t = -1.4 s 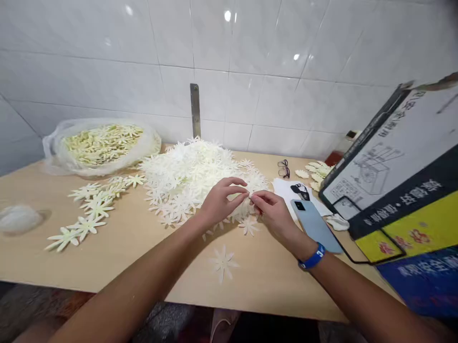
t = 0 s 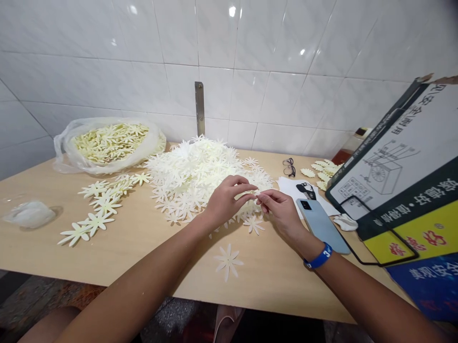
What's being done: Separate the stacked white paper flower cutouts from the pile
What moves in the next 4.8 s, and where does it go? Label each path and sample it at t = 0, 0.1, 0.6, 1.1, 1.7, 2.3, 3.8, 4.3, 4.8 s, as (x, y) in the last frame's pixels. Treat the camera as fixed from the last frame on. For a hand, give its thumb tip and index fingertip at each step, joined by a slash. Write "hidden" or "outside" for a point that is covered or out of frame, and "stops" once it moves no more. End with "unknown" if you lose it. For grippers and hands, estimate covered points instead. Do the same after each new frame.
stack of white paper flower cutouts: (75, 234) (75, 234) (75, 234) (75, 234) (75, 234) (75, 234) (177, 208) (258, 194) (256, 200)
left hand: (253, 194)/(256, 191) (255, 196)/(259, 196) (238, 177)/(234, 180) (237, 181)/(238, 181) (233, 175)/(226, 190) (235, 179)/(228, 195) (189, 230)/(157, 190) (270, 208)/(268, 187) (264, 216)/(267, 206)
right hand: (259, 195)/(258, 200) (258, 196)/(257, 202) (264, 192)/(263, 196) (265, 190)/(263, 198) (240, 230)/(240, 228) (256, 198)/(251, 188) (266, 193)/(261, 192) (263, 194)/(264, 211) (262, 193)/(259, 210)

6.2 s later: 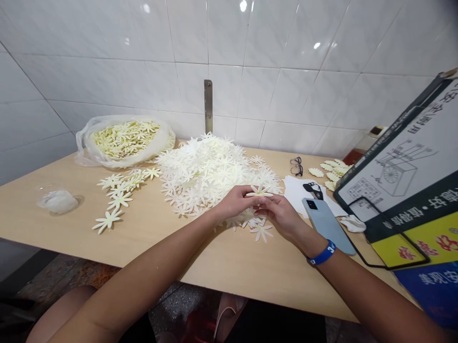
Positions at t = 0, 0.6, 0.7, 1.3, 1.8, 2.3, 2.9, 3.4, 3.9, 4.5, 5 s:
stack of white paper flower cutouts: (259, 193) (266, 191) (266, 191) (264, 198) (271, 192) (263, 198) (265, 190) (258, 192) (257, 188) (266, 193) (262, 192)
left hand: (268, 200)/(263, 202) (266, 201)/(268, 192) (267, 202)/(265, 200) (269, 215)/(264, 210) (267, 202)/(274, 191) (268, 214)/(272, 203) (259, 197)/(264, 190) (256, 188)/(253, 189) (256, 188)/(251, 178) (263, 194)/(267, 197) (259, 195)/(261, 190)
right hand: (260, 198)/(255, 203) (268, 192)/(264, 193) (266, 194)/(263, 195) (260, 200)/(260, 206) (268, 193)/(263, 196) (258, 201)/(256, 207) (264, 191)/(262, 199) (257, 196)/(258, 201) (257, 195)/(260, 203) stops

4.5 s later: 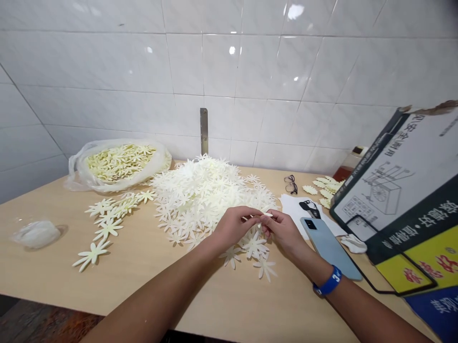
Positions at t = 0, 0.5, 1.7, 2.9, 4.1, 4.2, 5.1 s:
stack of white paper flower cutouts: (265, 215) (260, 214) (261, 208) (258, 212) stops
left hand: (262, 218)/(267, 220) (258, 218)/(259, 213) (235, 193)/(232, 193) (239, 196)/(245, 194) (242, 197)/(239, 201) (241, 198)/(239, 202) (257, 214)/(256, 201)

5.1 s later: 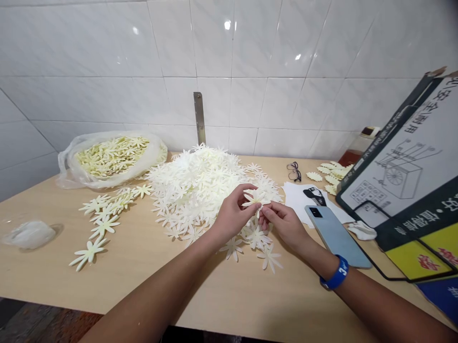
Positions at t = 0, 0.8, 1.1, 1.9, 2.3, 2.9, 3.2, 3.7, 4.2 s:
left hand: (259, 204)/(257, 191) (235, 182)/(234, 183) (236, 187)/(235, 181) (238, 187)/(239, 183) (257, 200)/(258, 189) (261, 207)/(268, 205) (261, 203)/(264, 205) (254, 194)/(251, 200) (263, 206)/(256, 209)
right hand: (262, 207)/(260, 219) (267, 201)/(265, 214) (268, 200)/(265, 210) (269, 202)/(264, 212) (263, 206)/(262, 217) (263, 205)/(264, 221) stops

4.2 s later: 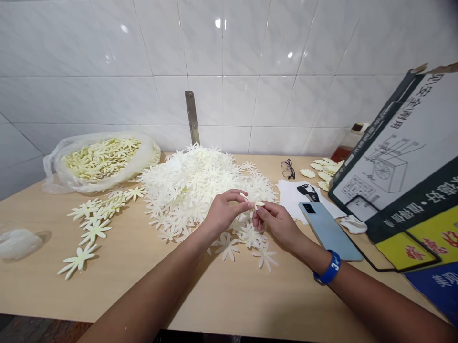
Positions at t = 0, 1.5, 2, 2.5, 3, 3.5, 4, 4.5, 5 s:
stack of white paper flower cutouts: (255, 203) (253, 207) (258, 200) (256, 197) (261, 193) (266, 193) (265, 192) (259, 192) (255, 204)
left hand: (257, 205)/(250, 208) (233, 183)/(230, 187) (227, 186)/(229, 184) (251, 201)/(246, 192) (235, 188)/(236, 183) (235, 194)/(229, 187) (243, 195)/(243, 198) (235, 191)/(242, 187) (253, 205)/(257, 204)
right hand: (255, 207)/(256, 221) (253, 208)/(257, 225) (260, 202)/(259, 216) (259, 201)/(254, 211) (263, 198)/(257, 208) (267, 197)/(261, 206) (264, 198)/(262, 206) (262, 198)/(261, 209) (256, 205)/(255, 217)

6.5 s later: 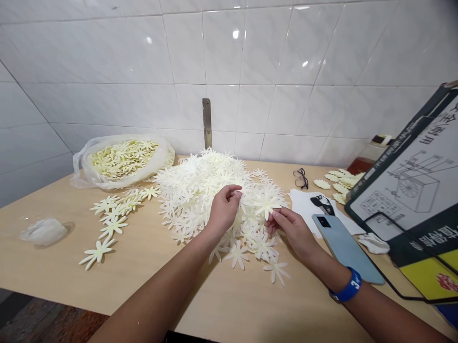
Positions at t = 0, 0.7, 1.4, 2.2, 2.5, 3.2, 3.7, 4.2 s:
stack of white paper flower cutouts: (267, 204) (268, 210) (270, 204) (267, 206) (267, 205) (273, 213) stops
left hand: (240, 193)/(242, 189) (267, 214)/(268, 211) (241, 193)/(236, 191) (249, 197)/(245, 188) (262, 207)/(265, 196) (268, 216)/(273, 215) (267, 214)/(271, 213) (269, 211)/(273, 219)

